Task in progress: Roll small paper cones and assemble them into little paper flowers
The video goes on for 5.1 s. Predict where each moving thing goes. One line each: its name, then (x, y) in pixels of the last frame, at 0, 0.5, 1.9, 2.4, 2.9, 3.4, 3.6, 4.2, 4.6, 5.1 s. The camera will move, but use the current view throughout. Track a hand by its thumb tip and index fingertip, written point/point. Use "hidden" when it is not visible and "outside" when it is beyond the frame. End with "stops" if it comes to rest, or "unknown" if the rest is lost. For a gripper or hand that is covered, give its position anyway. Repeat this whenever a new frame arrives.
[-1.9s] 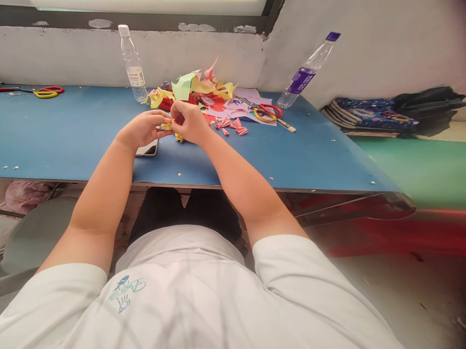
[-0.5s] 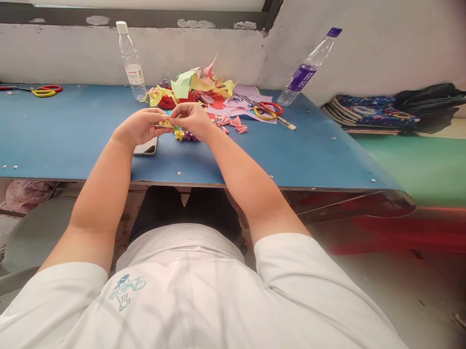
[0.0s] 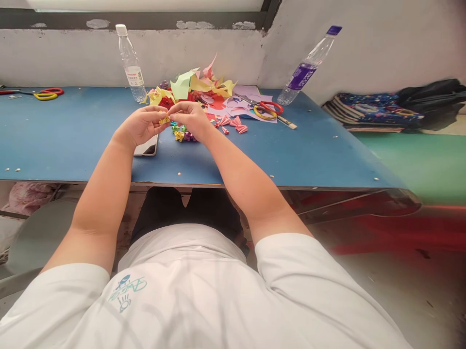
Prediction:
small yellow paper flower: (165, 120) (166, 122) (165, 117) (164, 120) (165, 121) (165, 122) (166, 123) (164, 121) (160, 121) (157, 107)
left hand: (169, 114)/(163, 111) (172, 113)/(162, 118) (168, 113)/(167, 111) (169, 116)/(169, 112) (170, 117)/(167, 114) (169, 119)/(167, 114) (169, 119)/(170, 113) (168, 115)/(168, 111) (168, 114)/(162, 110) (162, 102)/(157, 104)
right hand: (160, 114)/(168, 117) (162, 124)/(168, 120) (161, 110)/(168, 112) (162, 115)/(170, 120) (162, 121)/(168, 119) (164, 123)/(172, 122) (164, 124)/(171, 121) (153, 116)/(170, 116) (157, 119)/(167, 116) (174, 97)/(185, 102)

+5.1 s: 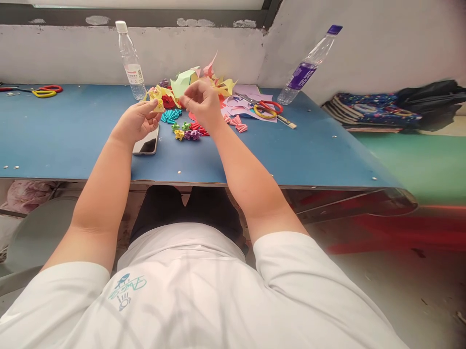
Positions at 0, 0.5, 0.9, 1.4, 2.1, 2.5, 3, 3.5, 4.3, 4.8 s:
small yellow paper flower: (157, 105) (169, 118) (165, 120) (167, 114) (171, 123) (172, 123) (171, 124) (171, 125) (166, 113) (166, 115)
left hand: (162, 100)/(158, 102) (173, 114)/(170, 117) (173, 115)/(167, 117) (167, 110)/(165, 110) (174, 121)/(169, 120) (175, 120)/(169, 120) (175, 121)/(168, 122) (171, 120)/(168, 123) (169, 106)/(168, 107) (170, 110)/(171, 110)
right hand: (174, 96)/(185, 100) (157, 126)/(176, 119) (157, 124)/(172, 120) (164, 110)/(168, 106) (171, 116)/(170, 113) (168, 118)/(172, 116) (171, 121)/(173, 120) (167, 122)/(177, 118) (165, 110)/(168, 113) (168, 112)/(172, 114)

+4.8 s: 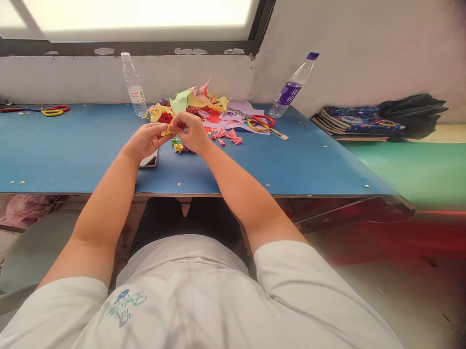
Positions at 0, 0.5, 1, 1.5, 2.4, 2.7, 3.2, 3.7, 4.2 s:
left hand: (170, 126)/(171, 126) (171, 128)/(169, 129) (167, 134)/(168, 128) (166, 133)/(167, 126) (170, 141)/(170, 135) (170, 132)/(169, 132) (171, 129)/(169, 129) (170, 135)/(162, 128) (169, 134)/(163, 132)
right hand: (168, 128)/(172, 130) (168, 133)/(172, 131) (168, 134)/(167, 134) (169, 134)/(168, 131) (164, 142)/(168, 137) (166, 136)/(168, 135) (165, 129)/(167, 127) stops

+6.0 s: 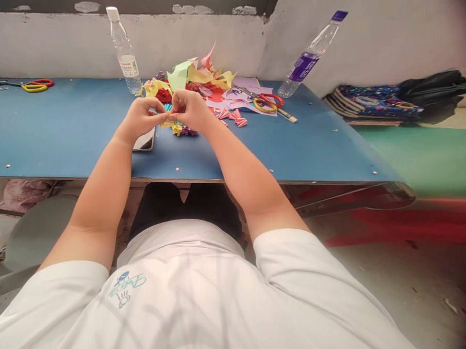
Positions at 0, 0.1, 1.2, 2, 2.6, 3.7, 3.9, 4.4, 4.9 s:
small yellow paper flower: (168, 121) (169, 123) (171, 126) (169, 125) (166, 107) (167, 103) (165, 100) (167, 100) (164, 97)
left hand: (174, 119)/(163, 118) (176, 121)/(163, 119) (174, 122)/(165, 121) (172, 124)/(166, 122) (169, 102)/(162, 104) (165, 102)/(164, 99) (163, 98)/(160, 94) (165, 98)/(154, 95) (167, 98)/(152, 97)

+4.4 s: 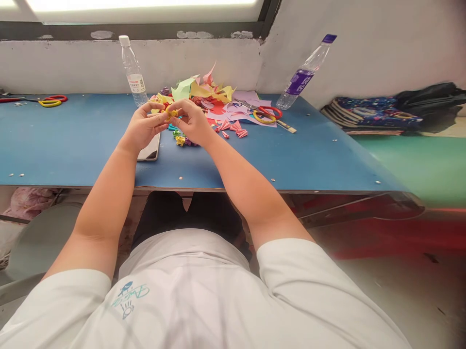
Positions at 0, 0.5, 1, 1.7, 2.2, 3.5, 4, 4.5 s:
right hand: (163, 117)/(167, 115) (167, 111)/(169, 109) (165, 113)/(170, 107) (166, 108)/(170, 102) (169, 111)/(171, 103) (162, 124)/(168, 112) (162, 121)/(170, 109) (161, 120)/(168, 112)

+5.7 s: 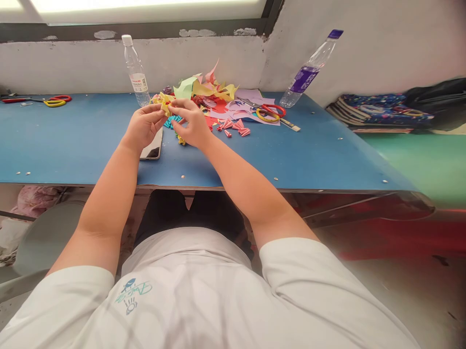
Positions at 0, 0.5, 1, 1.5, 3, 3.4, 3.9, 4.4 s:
small yellow paper flower: (166, 107) (167, 108) (169, 111) (173, 113) stops
left hand: (168, 110)/(160, 110) (171, 106)/(163, 108) (172, 114)/(165, 111) (173, 115)/(168, 113) (174, 118)/(170, 113) (176, 121)/(166, 115) stops
right hand: (165, 122)/(163, 115) (165, 108)/(166, 111) (166, 111)/(174, 110) (164, 118)/(176, 119) (167, 115)/(173, 119) (166, 107)/(177, 117) (165, 113)/(175, 117) (172, 111)/(176, 115)

